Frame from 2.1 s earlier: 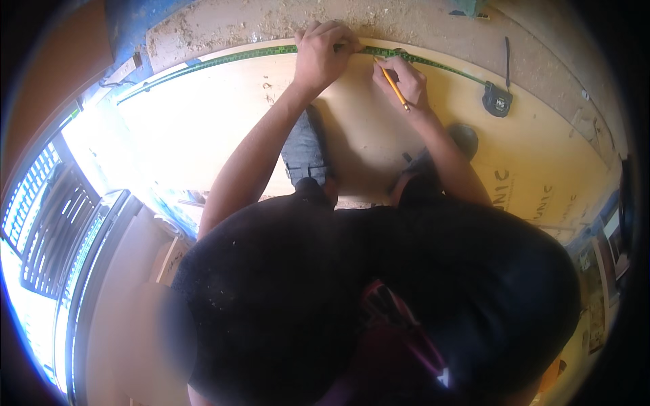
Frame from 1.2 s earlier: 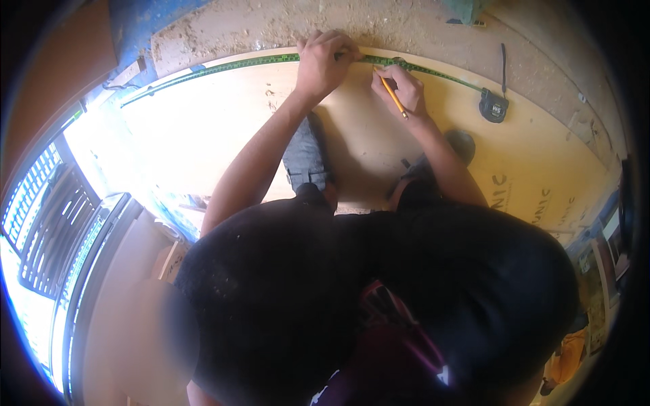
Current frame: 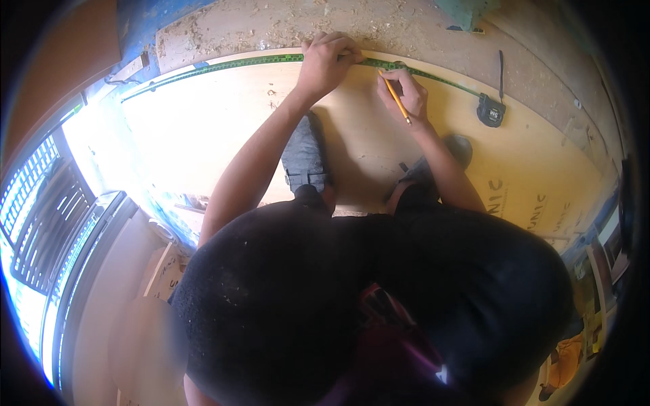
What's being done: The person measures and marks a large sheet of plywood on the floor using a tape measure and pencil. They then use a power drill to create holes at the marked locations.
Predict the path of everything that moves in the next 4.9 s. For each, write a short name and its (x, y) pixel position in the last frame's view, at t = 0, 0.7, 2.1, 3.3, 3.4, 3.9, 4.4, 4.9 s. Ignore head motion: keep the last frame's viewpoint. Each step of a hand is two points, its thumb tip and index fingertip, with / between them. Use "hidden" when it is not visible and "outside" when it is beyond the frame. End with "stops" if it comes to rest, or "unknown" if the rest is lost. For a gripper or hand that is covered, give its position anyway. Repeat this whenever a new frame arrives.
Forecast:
black tape measure with green blade: (491, 111) (489, 110) (489, 109) (489, 109) (490, 109) (488, 111) (464, 120) (461, 121)
yellow pencil: (395, 97) (395, 95) (392, 94) (393, 94) (393, 95) (439, 98) (420, 116) (458, 133)
left hand: (357, 57)/(356, 54) (354, 55)/(353, 53) (355, 56)/(356, 54) (356, 56)/(356, 56) (356, 56)/(356, 56) (332, 55)/(328, 44) (159, 89)/(167, 80) (98, 139)/(97, 131)
right hand: (381, 79)/(387, 76) (379, 78)/(386, 75) (377, 78)/(384, 75) (377, 78)/(384, 75) (378, 77)/(385, 75) (430, 84)/(433, 77) (409, 105)/(413, 92) (445, 118)/(455, 105)

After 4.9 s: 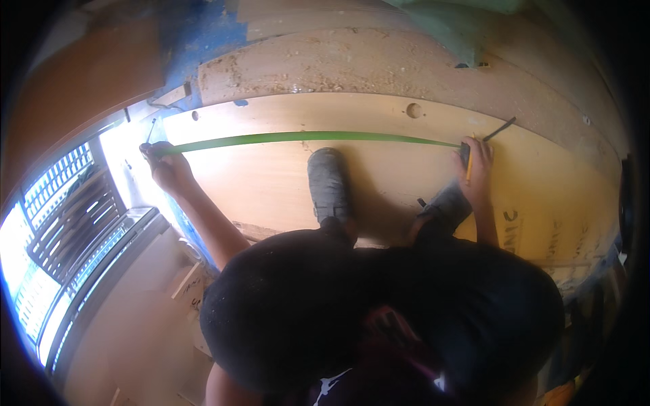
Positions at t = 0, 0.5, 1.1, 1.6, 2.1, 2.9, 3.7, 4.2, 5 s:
black tape measure with green blade: (466, 153) (447, 174) (407, 194) (396, 202) (374, 202) (370, 213) stops
yellow pencil: (469, 165) (461, 180) (414, 183) (406, 186) (427, 92) (422, 97) stops
left hand: (142, 155)/(141, 148) (124, 131)/(116, 116) (244, 50)/(264, 36) (389, 142)/(398, 154) (399, 166)/(395, 170) (398, 143)/(391, 121) (396, 149)/(395, 118) (394, 149)/(393, 116) (393, 148)/(389, 113)
right hand: (457, 152)/(465, 138) (443, 172)/(450, 156) (391, 190)/(397, 183) (387, 187)/(387, 187) (411, 83)/(411, 75) (400, 91)/(401, 86) (401, 96)/(401, 92) stops

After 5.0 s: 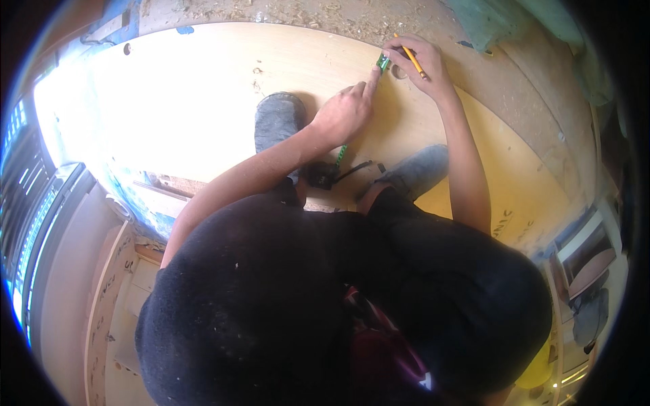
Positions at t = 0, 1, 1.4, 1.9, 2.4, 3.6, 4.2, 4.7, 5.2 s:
yellow pencil: (411, 58) (437, 65) (404, 93) (395, 94) (390, 94) (386, 94) stops
left hand: (364, 105)/(371, 67) (367, 106)/(372, 67) (366, 109)/(372, 73) (365, 111)/(367, 93) (359, 111)/(367, 87) (363, 112)/(365, 104) stops
right hand: (389, 53)/(390, 49) (411, 40)/(406, 36) (386, 74)/(392, 70) (378, 74)/(387, 70) (378, 74)/(386, 73) (376, 75)/(383, 72) stops

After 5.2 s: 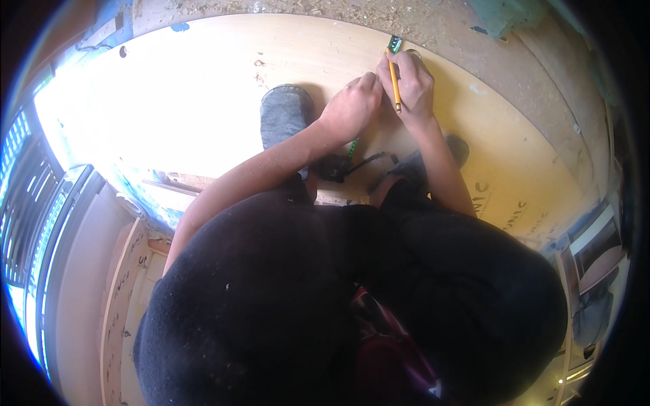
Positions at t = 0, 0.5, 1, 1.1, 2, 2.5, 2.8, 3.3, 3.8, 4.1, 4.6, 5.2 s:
yellow pencil: (393, 80) (396, 82) (395, 81) (395, 81) (400, 83) (398, 82) (398, 83) (396, 82) (428, 67) (426, 60) stops
right hand: (383, 60)/(391, 57) (384, 61)/(394, 58) (385, 60)/(393, 57) (385, 60)/(392, 57) (384, 58)/(396, 58) (383, 58)/(394, 58) (384, 58)/(395, 60) (383, 58)/(394, 60) (411, 40)/(412, 33) (399, 40)/(399, 32) stops

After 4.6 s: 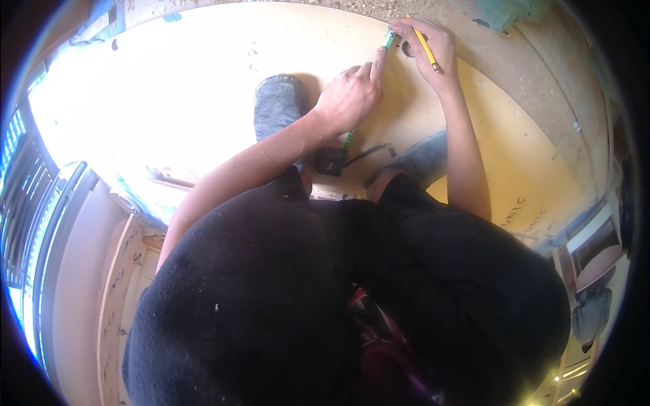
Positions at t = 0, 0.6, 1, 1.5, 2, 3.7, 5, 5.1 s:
yellow pencil: (425, 46) (424, 46) (424, 46) (424, 45) (429, 45) (409, 72) (458, 106) (438, 124)
left hand: (372, 90)/(374, 49) (373, 90)/(376, 50) (374, 91)/(377, 51) (367, 92)/(376, 53) (372, 92)/(378, 54) (373, 96)/(382, 73) (364, 90)/(352, 44) (341, 84)/(328, 48)
right hand: (398, 27)/(396, 23) (396, 28)/(395, 22) (397, 28)/(396, 22) (398, 30)/(395, 23) (398, 30)/(396, 24) (389, 49)/(396, 47) (454, 65)/(445, 60) (417, 83)/(410, 82)

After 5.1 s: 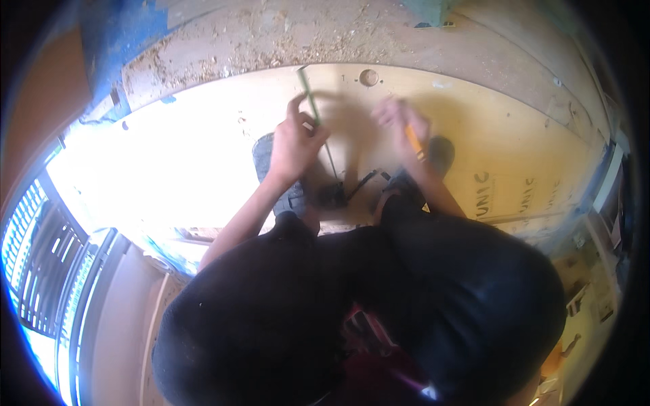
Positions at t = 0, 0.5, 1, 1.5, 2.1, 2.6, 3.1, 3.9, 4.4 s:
black tape measure with green blade: (332, 196) (328, 181) (355, 159) (357, 161) (384, 141) (332, 172) (290, 141) (278, 19) hidden
yellow pencil: (413, 140) (341, 184) (368, 154) (378, 146) (397, 140) (349, 168) (405, 148) hidden hidden
left hand: (323, 128)/(305, 99) (269, 148)/(262, 150) (182, 126)/(195, 124) (216, 172)/(229, 168) (264, 152)/(270, 144) (313, 183)/(325, 133) (289, 134)/(301, 119) (292, 23)/(289, 20) unknown
right hand: (384, 109)/(380, 109) (324, 195)/(323, 169) (341, 173)/(340, 150) (359, 161)/(354, 145) (373, 151)/(372, 128) (329, 189)/(311, 151) (390, 138)/(391, 128) (395, 115)/(394, 108) (457, 132)/(455, 128)

